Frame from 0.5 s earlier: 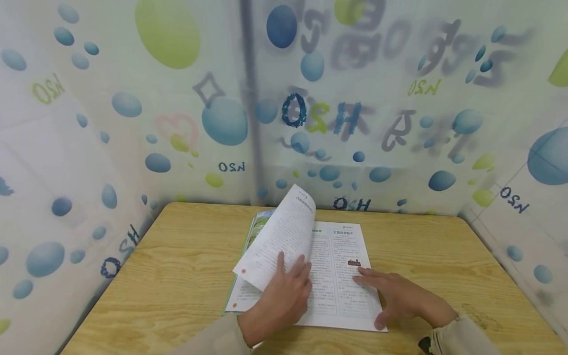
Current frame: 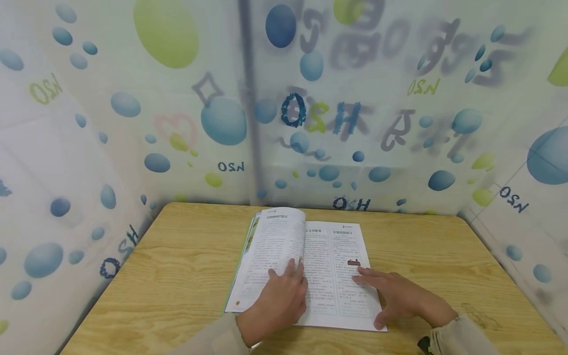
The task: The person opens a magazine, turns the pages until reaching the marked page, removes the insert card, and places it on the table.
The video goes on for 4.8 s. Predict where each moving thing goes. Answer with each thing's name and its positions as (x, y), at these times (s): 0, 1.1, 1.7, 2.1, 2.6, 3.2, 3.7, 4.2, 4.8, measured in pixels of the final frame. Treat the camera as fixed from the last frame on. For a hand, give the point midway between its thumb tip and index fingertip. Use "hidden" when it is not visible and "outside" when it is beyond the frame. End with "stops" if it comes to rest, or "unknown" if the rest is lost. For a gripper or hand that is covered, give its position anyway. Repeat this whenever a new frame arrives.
left hand: (298, 290) (297, 289) (303, 290) (310, 302) (319, 291) (315, 294) (307, 286) (305, 291) (303, 293)

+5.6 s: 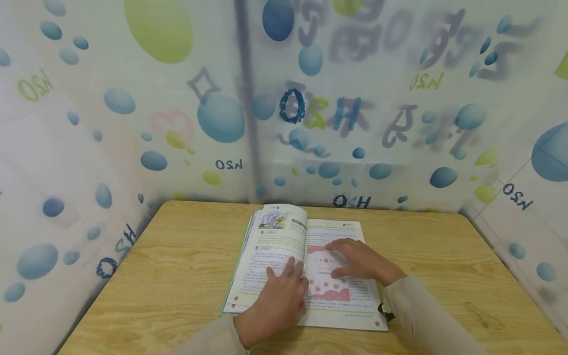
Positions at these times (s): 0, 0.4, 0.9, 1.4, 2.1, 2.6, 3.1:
pink and white card: (328, 273) (328, 273) (329, 274) (330, 275) (339, 272) (371, 264) (404, 267)
right hand: (324, 261) (323, 262) (322, 259) (328, 256) (345, 245) (376, 237) (403, 239)

